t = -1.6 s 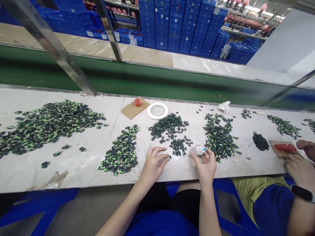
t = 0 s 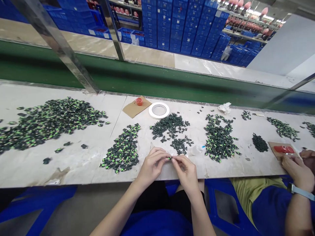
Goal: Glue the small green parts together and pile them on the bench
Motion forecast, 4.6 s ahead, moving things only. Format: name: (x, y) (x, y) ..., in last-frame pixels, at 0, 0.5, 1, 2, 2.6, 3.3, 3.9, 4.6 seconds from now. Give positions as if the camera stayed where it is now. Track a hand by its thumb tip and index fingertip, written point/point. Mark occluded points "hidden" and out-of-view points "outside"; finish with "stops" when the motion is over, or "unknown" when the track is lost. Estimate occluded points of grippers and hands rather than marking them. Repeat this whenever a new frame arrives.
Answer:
clear glue bottle with blue tip: (197, 150) (197, 150) (197, 150) (197, 150) (203, 155) (197, 163) (193, 162) (194, 163)
small green and black part: (170, 158) (174, 162) (175, 165) hidden hidden hidden hidden hidden
small green and black part: hidden hidden hidden hidden (143, 126) (176, 158) stops
left hand: (167, 158)/(172, 159) (172, 164)/(176, 162) (173, 167)/(176, 166) (137, 132)/(141, 130) (143, 126)/(145, 129) (172, 159)/(176, 152) (173, 159)/(174, 154) (174, 159)/(174, 157)
right hand: (173, 160)/(170, 159) (177, 165)/(174, 166) (177, 168)/(176, 169) (216, 152)/(216, 149) (196, 156)/(200, 154) (198, 161)/(196, 165) (194, 160)/(194, 167) (198, 160)/(197, 168)

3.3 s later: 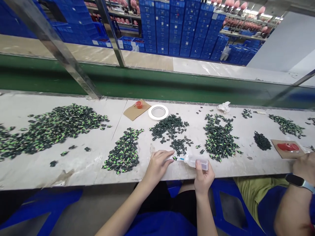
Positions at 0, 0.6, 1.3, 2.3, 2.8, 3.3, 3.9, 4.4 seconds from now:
clear glue bottle with blue tip: (195, 162) (192, 162) (193, 162) (198, 149) (196, 149) stops
tiny dark green piece: hidden hidden hidden hidden (179, 153) (185, 156) (178, 159) (177, 163)
left hand: (171, 159)/(175, 152) (173, 159)/(173, 154) (173, 159)/(173, 157) (162, 144)/(167, 143) (177, 156)/(179, 153) (167, 151)/(171, 149) (172, 159)/(177, 160) (173, 163)/(178, 164)
right hand: (196, 160)/(195, 165) (193, 159)/(193, 166) (196, 159)/(196, 167) (192, 149)/(203, 146) (179, 156)/(178, 155) (187, 156)/(185, 158) (180, 163)/(175, 159) (180, 166)/(175, 165)

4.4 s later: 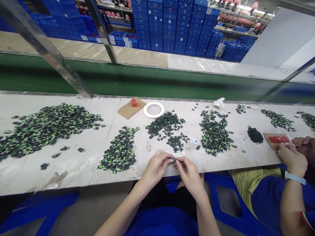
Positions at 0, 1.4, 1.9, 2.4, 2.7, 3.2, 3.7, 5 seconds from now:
clear glue bottle with blue tip: (192, 144) (192, 144) (192, 144) (192, 145) (195, 149) (192, 155) (183, 153) (199, 149)
small green and black part: (174, 159) (176, 166) (200, 155) hidden hidden hidden hidden hidden
small green and black part: hidden hidden hidden (152, 136) (157, 141) (166, 150) (166, 152) (167, 153)
tiny dark green piece: (175, 159) (176, 166) hidden hidden hidden hidden hidden hidden
left hand: (170, 159)/(175, 160) (169, 164)/(175, 166) (162, 154)/(164, 152) (152, 138)/(155, 138) (164, 149)/(166, 151) (165, 153)/(167, 149) stops
right hand: (177, 162)/(173, 161) (177, 168)/(176, 169) (195, 160)/(194, 160) (186, 150)/(194, 141) (189, 149)/(195, 147) (189, 154)/(190, 152) (183, 151)/(182, 156) (195, 151)/(202, 153)

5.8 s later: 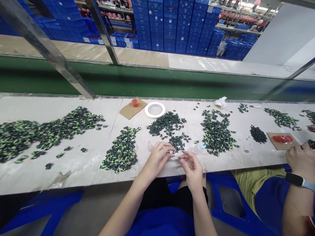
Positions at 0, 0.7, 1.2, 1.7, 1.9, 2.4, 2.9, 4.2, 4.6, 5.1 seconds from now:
clear glue bottle with blue tip: (198, 149) (198, 149) (198, 149) (198, 149) (198, 149) (198, 149) (198, 149) (198, 154) (200, 158) (187, 157)
small green and black part: (171, 152) (169, 155) (172, 158) (174, 157) (175, 159) (177, 162) (177, 163) hidden hidden hidden
tiny dark green piece: (183, 151) (174, 154) (173, 157) (175, 157) (175, 159) (177, 162) (178, 163) hidden hidden hidden
left hand: (172, 153)/(176, 151) (167, 154)/(171, 154) (169, 157)/(174, 157) (172, 160)/(174, 155) (173, 160)/(174, 153) (175, 163)/(175, 155) (174, 165)/(172, 159) (165, 153)/(172, 152) (164, 162)/(168, 162) (164, 157)/(166, 153)
right hand: (180, 160)/(182, 154) (176, 156)/(174, 155) (174, 158)/(173, 157) (176, 160)/(175, 159) (178, 161)/(178, 153) (179, 165)/(181, 157) (182, 165)/(178, 163) (191, 157)/(196, 155) (200, 157)/(197, 154) (185, 154)/(185, 160)

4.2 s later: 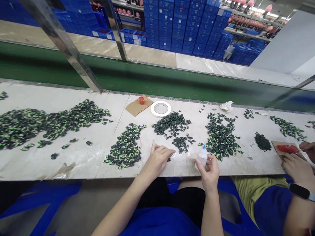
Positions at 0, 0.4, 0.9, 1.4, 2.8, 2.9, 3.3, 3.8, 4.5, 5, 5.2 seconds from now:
clear glue bottle with blue tip: (202, 157) (204, 162) (191, 159) (186, 159) (203, 154) (204, 156) (207, 158) stops
small green and black part: (169, 159) (168, 158) (168, 156) (169, 155) (169, 156) (169, 156) (169, 156) (168, 156) (174, 158) (179, 160) (180, 161)
tiny dark green piece: hidden hidden hidden hidden hidden hidden hidden (180, 155) (176, 158) (180, 160) (181, 162)
left hand: (169, 153)/(175, 153) (168, 162)/(171, 163) (168, 157)/(170, 153) (166, 155)/(168, 153) (171, 143)/(173, 143) (172, 143)/(174, 145) (173, 146)/(175, 149) (169, 158)/(170, 153) (172, 157)/(176, 159) (177, 162)/(179, 161) (178, 164)/(180, 163)
right hand: (195, 160)/(200, 158) (204, 161)/(200, 158) (189, 156)/(189, 162) (183, 155)/(182, 161) (198, 153)/(207, 148) (198, 154)/(206, 149) (187, 161)/(194, 155) (182, 156)/(179, 156) (177, 159)/(175, 158) (182, 163)/(181, 160) (182, 165)/(185, 156)

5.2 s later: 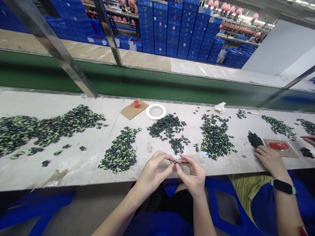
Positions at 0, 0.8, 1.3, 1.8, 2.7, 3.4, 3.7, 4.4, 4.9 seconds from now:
clear glue bottle with blue tip: (200, 157) (200, 157) (200, 157) (202, 158) (194, 160) (183, 157) (183, 157) (196, 158) (199, 151)
small green and black part: (175, 162) (180, 168) hidden hidden hidden hidden hidden hidden hidden
tiny dark green piece: (175, 162) (181, 168) hidden hidden hidden hidden hidden hidden hidden
left hand: (172, 164)/(174, 163) (179, 170)/(181, 165) (138, 128)/(144, 127) (137, 128)/(142, 131) (161, 157)/(164, 150) (163, 154)/(165, 153) (163, 154)/(166, 155) (164, 156)/(165, 155) (157, 137)/(161, 136)
right hand: (177, 166)/(179, 156) (183, 170)/(180, 163) (220, 145)/(220, 140) (196, 160)/(201, 154) (196, 157)/(194, 162) (183, 154)/(184, 161) (184, 154)/(185, 162) (199, 157)/(196, 160) (194, 152)/(203, 149)

